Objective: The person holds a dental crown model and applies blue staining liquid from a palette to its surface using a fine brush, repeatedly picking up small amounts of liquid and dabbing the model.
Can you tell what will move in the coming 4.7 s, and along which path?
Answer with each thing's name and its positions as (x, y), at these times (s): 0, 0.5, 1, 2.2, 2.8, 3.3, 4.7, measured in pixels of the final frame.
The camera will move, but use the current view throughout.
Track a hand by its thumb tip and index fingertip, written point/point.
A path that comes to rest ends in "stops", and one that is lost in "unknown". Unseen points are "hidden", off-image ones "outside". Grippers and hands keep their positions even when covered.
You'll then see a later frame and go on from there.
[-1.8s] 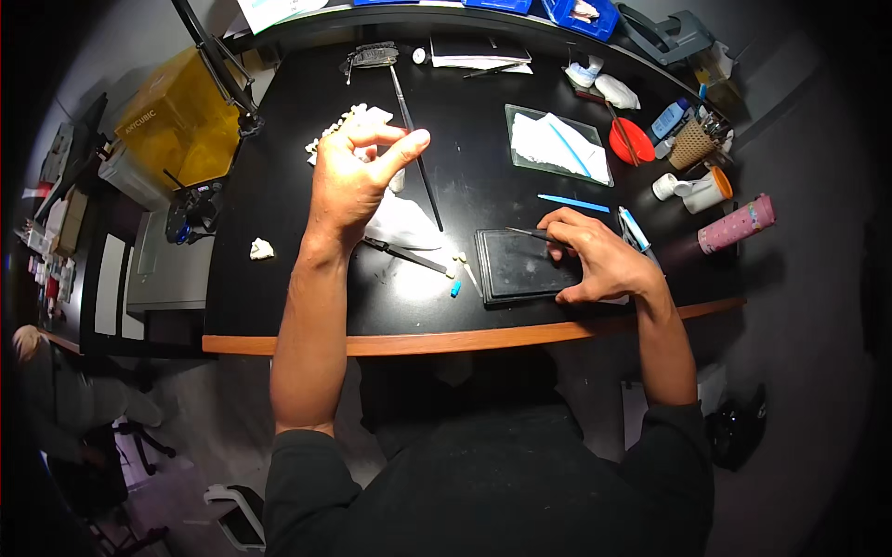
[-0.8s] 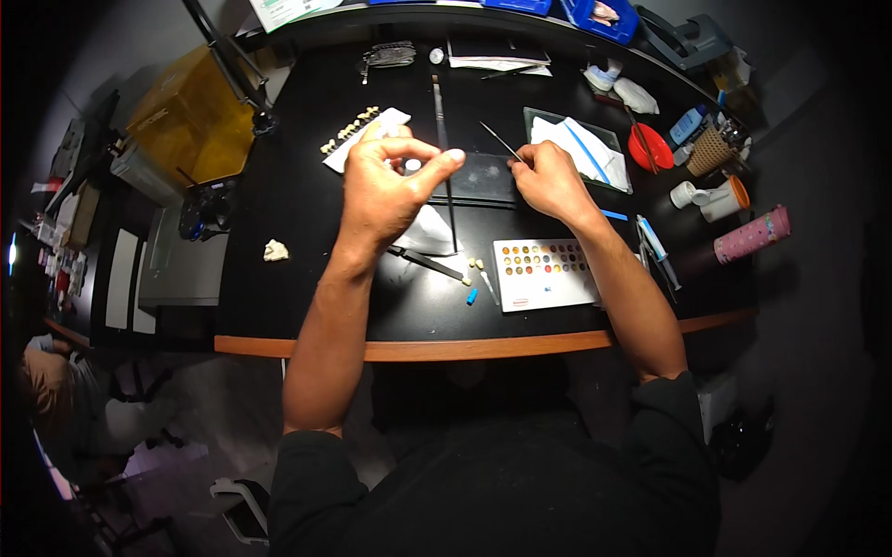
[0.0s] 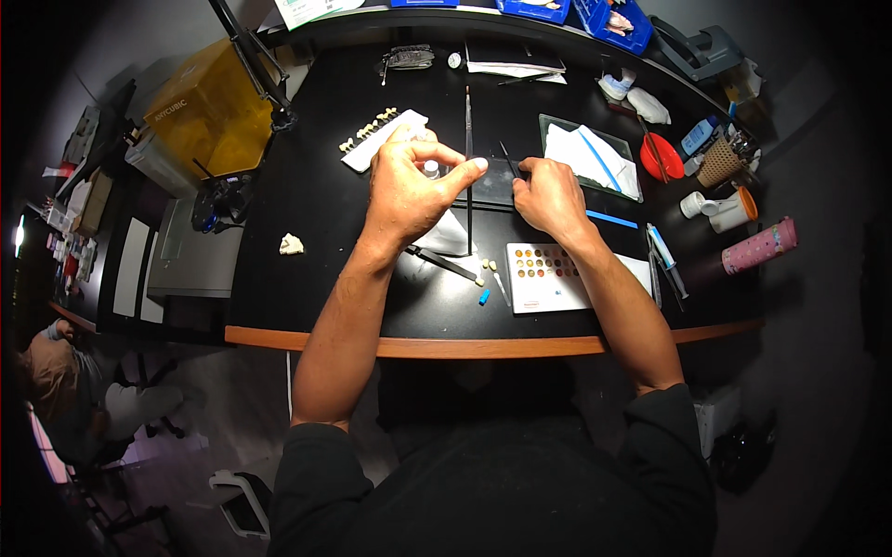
long fine staining brush: (470, 170) (465, 169) (495, 167) (492, 181) stops
short thin black brush: (510, 163) (501, 150) (501, 150) (501, 150) (529, 169) (519, 174) (552, 182)
white stain palette with colored wells: (552, 277) (552, 277) (552, 277) (552, 277) (552, 277) (552, 277) (577, 276)
left hand: (479, 169)/(462, 169) (474, 169)/(457, 169) (476, 159)/(459, 153) (470, 157)/(453, 155) (472, 162)/(458, 161) (473, 168)/(458, 167) (554, 316)/(545, 237)
right hand: (520, 184)/(525, 168) (486, 186)/(487, 182) (493, 182)/(497, 191) (550, 189)/(560, 189) (532, 185)/(541, 186) (522, 184)/(528, 184) (635, 299)/(647, 305)

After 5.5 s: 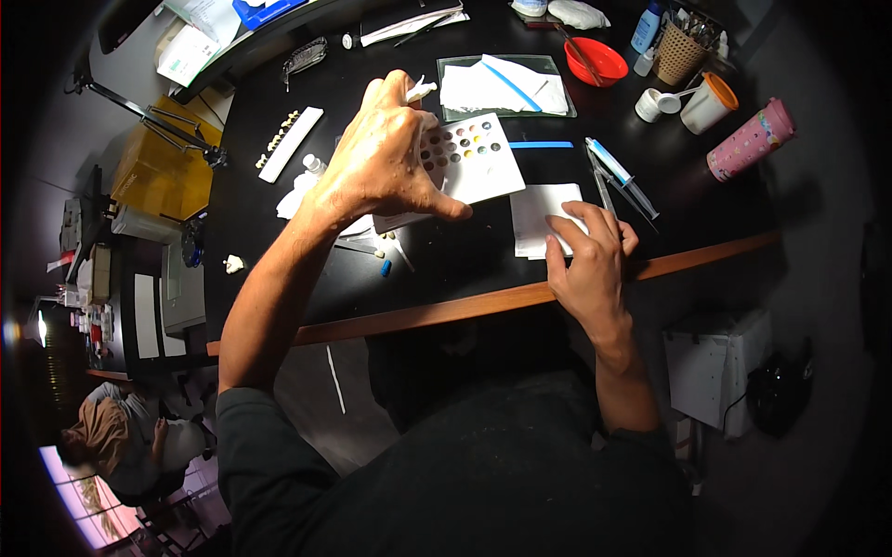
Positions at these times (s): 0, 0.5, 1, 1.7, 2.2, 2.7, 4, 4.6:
white stain palette with colored wells: (453, 167) (458, 163) (456, 170) (462, 192) (506, 214) (501, 226) (482, 228) (468, 236)
folded white tissue pad: (546, 220) (449, 237) (558, 213) (519, 231) (562, 213) (551, 216) stops
dental crown model on tissue-wrapped holder: (421, 91) (426, 88) (423, 95) (443, 120) (494, 143) (492, 164) (430, 160) (408, 148)
left hand: (455, 209)/(426, 136) (454, 204)/(425, 134) (457, 215)/(424, 138) (457, 238)/(443, 147) (504, 251)/(484, 182) (500, 263)/(486, 184) (419, 228)/(420, 189) (408, 160)/(402, 156)
right hand: (553, 240)/(551, 222) (439, 276)/(442, 225) (517, 262)/(539, 217) (537, 257)/(536, 221) (570, 247)/(573, 217) (577, 245)/(580, 219) (573, 251)/(576, 249) (589, 250)/(589, 248)

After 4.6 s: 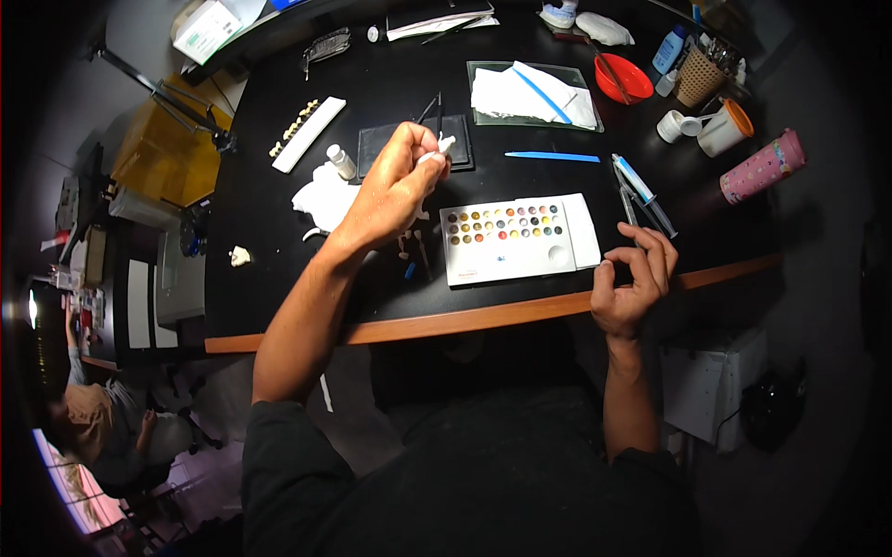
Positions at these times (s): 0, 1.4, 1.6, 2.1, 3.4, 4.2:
long fine staining brush: (426, 111) (426, 111) (426, 111) (426, 111) (426, 111) (386, 148)
dental crown model on tissue-wrapped holder: (442, 148) (473, 161) (476, 141) (432, 145) (430, 136) (360, 96)
left hand: (440, 160)/(434, 155) (480, 170)/(468, 161) (484, 151)/(471, 144) (444, 146)/(433, 140) (431, 141)/(441, 131) (360, 101)/(368, 90)
right hand: (612, 264)/(611, 262) (498, 347)/(493, 334) (486, 336)/(483, 318) (570, 422)/(541, 405) (523, 182)/(521, 177) (435, 128)/(419, 128)

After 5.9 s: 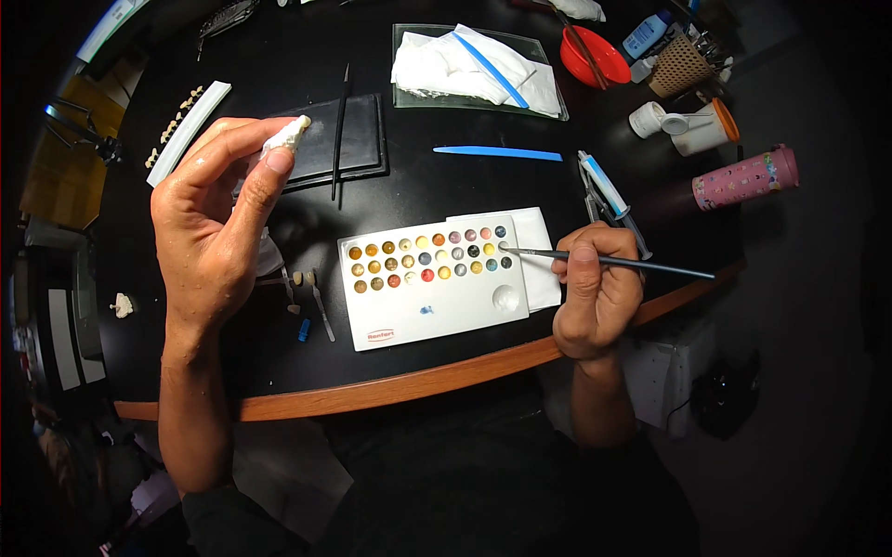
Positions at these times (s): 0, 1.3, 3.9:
long fine staining brush: (608, 260) (626, 333) hidden
dental crown model on tissue-wrapped holder: hidden (321, 146) (355, 178)
right hand: (573, 242)/(571, 250) (648, 308)/(614, 320) unknown

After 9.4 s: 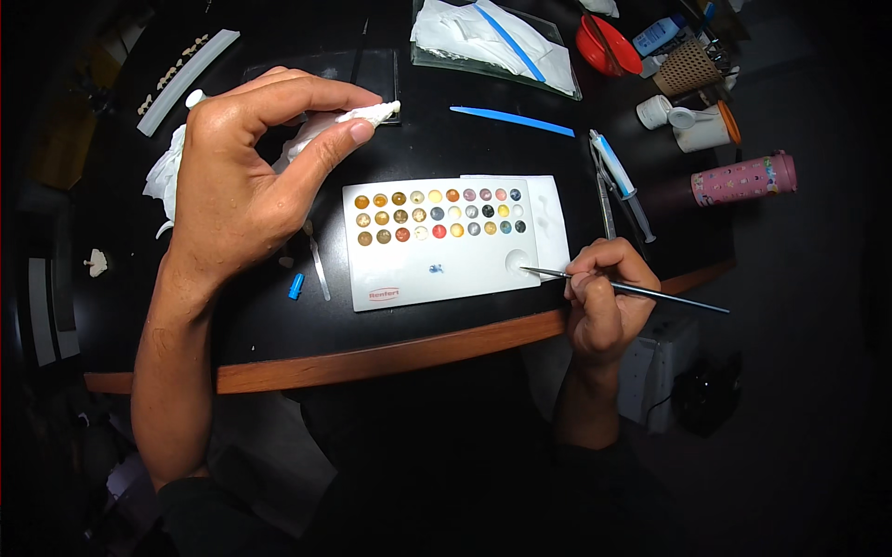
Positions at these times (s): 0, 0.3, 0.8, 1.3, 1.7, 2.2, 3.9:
long fine staining brush: (624, 288) (625, 292) (630, 148) (608, 212) (600, 222) (591, 236) (586, 251)
dental crown model on tissue-wrapped holder: (372, 114) (383, 114) (361, 98) (391, 130) (396, 142) (398, 149) (393, 149)
left hand: (357, 132)/(363, 107) (361, 129)/(373, 108) (360, 114)/(364, 92) (378, 142)/(389, 125) (383, 157)/(397, 130) (387, 166)/(401, 139) (382, 161)/(398, 140)
right hand: (583, 275)/(573, 271) (591, 272)/(584, 262) (529, 126)/(557, 106) (526, 171)/(555, 166) (517, 180)/(554, 177) (509, 194)/(542, 193) (491, 197)/(531, 203)

